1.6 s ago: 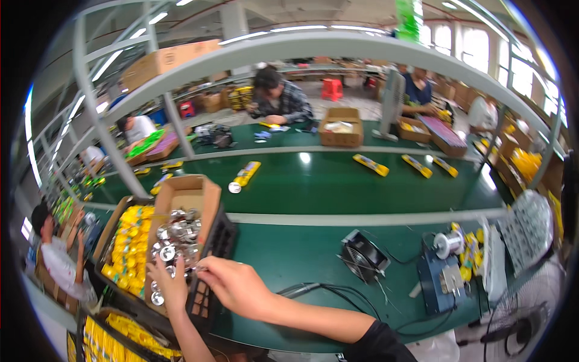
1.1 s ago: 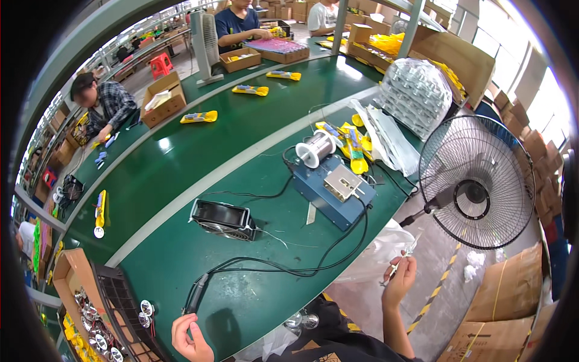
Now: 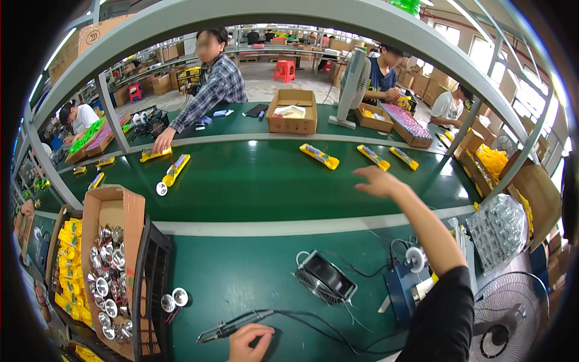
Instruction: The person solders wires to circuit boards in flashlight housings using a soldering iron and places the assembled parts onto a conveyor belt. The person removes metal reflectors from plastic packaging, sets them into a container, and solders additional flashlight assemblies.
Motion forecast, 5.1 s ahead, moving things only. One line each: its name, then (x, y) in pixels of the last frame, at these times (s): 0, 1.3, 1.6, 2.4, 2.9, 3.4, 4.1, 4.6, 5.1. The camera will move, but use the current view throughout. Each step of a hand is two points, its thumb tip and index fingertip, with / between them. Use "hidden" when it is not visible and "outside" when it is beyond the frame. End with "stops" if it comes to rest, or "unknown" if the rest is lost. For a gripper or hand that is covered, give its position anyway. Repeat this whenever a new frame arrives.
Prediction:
soldering iron: (233, 326) (233, 326) (234, 327) (317, 300) (291, 309) (301, 300) (335, 310) (341, 302) (348, 307)
yellow flashlight housing: (319, 156) (249, 334) (203, 352) (253, 312) (241, 317) (241, 317) (241, 317) (241, 317) (250, 310)
metal reflector with wires: (168, 303) (168, 303) (168, 303) (168, 303) (168, 303) (168, 303) (168, 304) (226, 356) hidden
left hand: (266, 334)/(269, 333) (272, 358)/(241, 327) outside/(198, 345) (262, 326)/(242, 307) (289, 318)/(287, 310) (282, 333)/(283, 324) (184, 312)/(179, 309) (214, 337)/(215, 335) (274, 333)/(256, 333)
right hand: (358, 186)/(355, 172) outside (262, 337)/(257, 331) (331, 319)/(336, 312) (309, 336)/(311, 332) (334, 310)/(315, 296) (332, 315)/(339, 296) (344, 304)/(345, 293) (345, 310)/(348, 297)

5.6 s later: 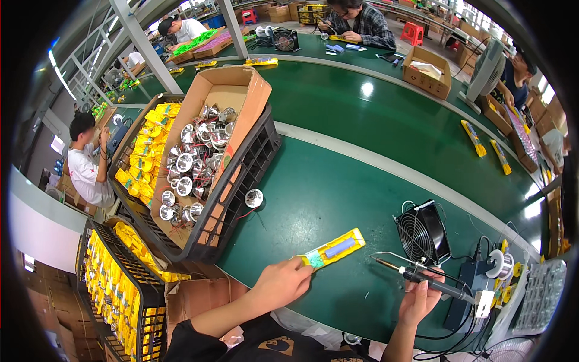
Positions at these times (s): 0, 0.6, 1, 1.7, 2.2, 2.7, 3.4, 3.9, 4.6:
soldering iron: (425, 280) (394, 304) (386, 310) (447, 347) (447, 356) (387, 305) (354, 313) (350, 313) (349, 310)
left hand: (309, 279)/(308, 272) (296, 274)/(302, 266) (299, 273)/(303, 267) (298, 269)/(296, 267) (303, 270)/(301, 267) (299, 269)/(297, 268) (309, 271)/(305, 268) stops
right hand: (425, 280)/(429, 270) (390, 302)/(397, 293) (375, 313)/(394, 308) (458, 357)/(461, 344) (450, 359)/(456, 350) (387, 311)/(393, 299) (349, 317)/(367, 322) (335, 324)/(361, 322) (339, 318)/(361, 318)

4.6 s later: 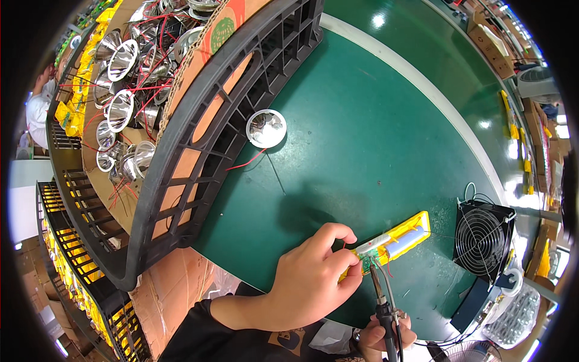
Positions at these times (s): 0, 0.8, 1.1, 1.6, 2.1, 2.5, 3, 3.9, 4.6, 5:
soldering iron: (385, 314) (385, 314) (387, 319) (385, 324) (388, 329) (392, 329) (390, 322) (386, 317) (393, 328) (397, 329)
left hand: (353, 267)/(350, 263) (354, 266)/(350, 264) (353, 267)/(350, 263) (353, 266)/(347, 262) (335, 258)/(327, 244) (328, 253)/(326, 250) (341, 269)/(342, 268) (344, 274)/(343, 272) (342, 274)/(341, 272) (342, 276)/(345, 254)
right hand: (377, 329)/(396, 324) (377, 331)/(396, 325) (377, 334)/(398, 329) (376, 337)/(398, 333) (375, 343)/(396, 337) (386, 343)/(398, 337) (383, 339)/(399, 334) (377, 331)/(397, 324) (383, 344)/(403, 334) (389, 350)/(405, 336)

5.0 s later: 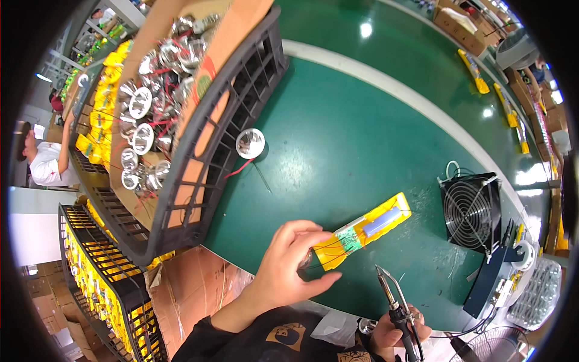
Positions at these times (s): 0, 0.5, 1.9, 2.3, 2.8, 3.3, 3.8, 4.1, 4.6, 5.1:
soldering iron: (399, 318) (445, 288) hidden hidden hidden (455, 261) (456, 261) (457, 261) (449, 285) (439, 292)
yellow flashlight housing: (361, 232) (376, 111) (376, 21) stops
yellow flashlight housing: (473, 71) (473, 71) (434, 123) (362, 205) (368, 192) (372, 206) stops
metal reflector with wires: (308, 263) hidden (365, 40) stops
metal reflector with wires: (251, 143) (251, 143) (251, 143) (251, 143) (251, 143) (251, 143) (253, 154) (279, 220) (290, 254) (304, 254)
left hand: (332, 264)/(329, 241) (372, 147)/(357, 120) (409, 136)/(399, 137) (333, 224)/(329, 214) (357, 222)/(349, 217) (331, 219)/(321, 217) (277, 176)/(276, 168) (286, 196)/(291, 189) (313, 234)/(312, 229) (324, 236)/(320, 234)
right hand: (391, 339)/(409, 325) (439, 315)/(440, 315) (437, 251)/(442, 253) (437, 254)/(446, 257) (426, 260)/(431, 260) (437, 305)/(440, 305) (467, 299)/(465, 295) (464, 300)/(462, 296) (458, 314)/(457, 307) (443, 312)/(448, 296)

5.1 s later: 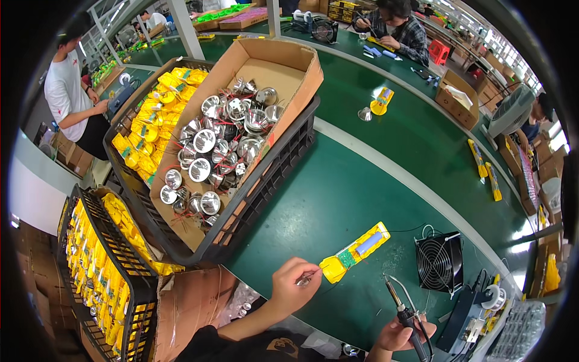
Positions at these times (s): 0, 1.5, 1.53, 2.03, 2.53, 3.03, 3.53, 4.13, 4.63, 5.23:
soldering iron: (406, 317) (374, 309) (374, 309) (376, 310) (375, 307) (374, 307) (383, 317) (395, 327) (405, 331) (401, 330)
left hand: (319, 271)/(316, 269) (337, 272)/(334, 269) (337, 272)/(334, 269) (336, 272)/(334, 268) (337, 271)/(335, 268) (337, 271)/(334, 268) (334, 271)/(332, 265) (318, 252)/(310, 257) (306, 255)/(302, 252) (302, 255)/(300, 250)
right hand: (409, 329)/(415, 322) (361, 322)/(382, 317) (361, 321)/(382, 317) (364, 324)/(384, 319) (369, 317)/(388, 317) (370, 315)/(389, 315) (380, 328)/(395, 326) (395, 335)/(403, 336) (409, 338)/(412, 338) (403, 338)/(405, 337)

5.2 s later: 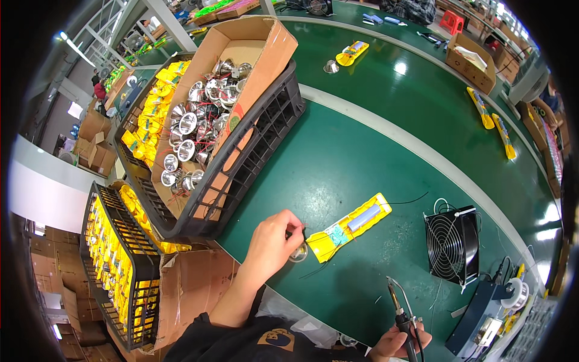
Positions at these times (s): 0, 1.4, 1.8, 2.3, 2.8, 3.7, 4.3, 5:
soldering iron: (404, 322) (374, 293) (376, 294) (375, 294) (376, 295) (418, 332) (463, 325) hidden
yellow flashlight housing: (349, 227) (346, 224) (345, 223) (344, 221) (343, 220) (359, 219) (416, 75) (411, 73)
yellow flashlight housing: (480, 108) (480, 108) (480, 108) (480, 108) (480, 108) (480, 108) (480, 108) (446, 155)
metal reflector with wires: (298, 252) hidden hidden hidden hidden (319, 250) (367, 152) (392, 87)
left hand: (296, 230)/(294, 225) (332, 255)/(327, 249) (331, 255)/(326, 249) (331, 255)/(325, 250) (331, 255)/(326, 250) (338, 254)/(334, 224) (407, 95)/(400, 77) (412, 160)/(405, 162)
right hand: (403, 334)/(409, 332) (366, 303)/(386, 302) (372, 303)/(396, 311) (370, 301)/(393, 308) (371, 304)/(392, 309) (418, 351)/(425, 347) (452, 360)/(452, 361) (451, 343)/(450, 350)

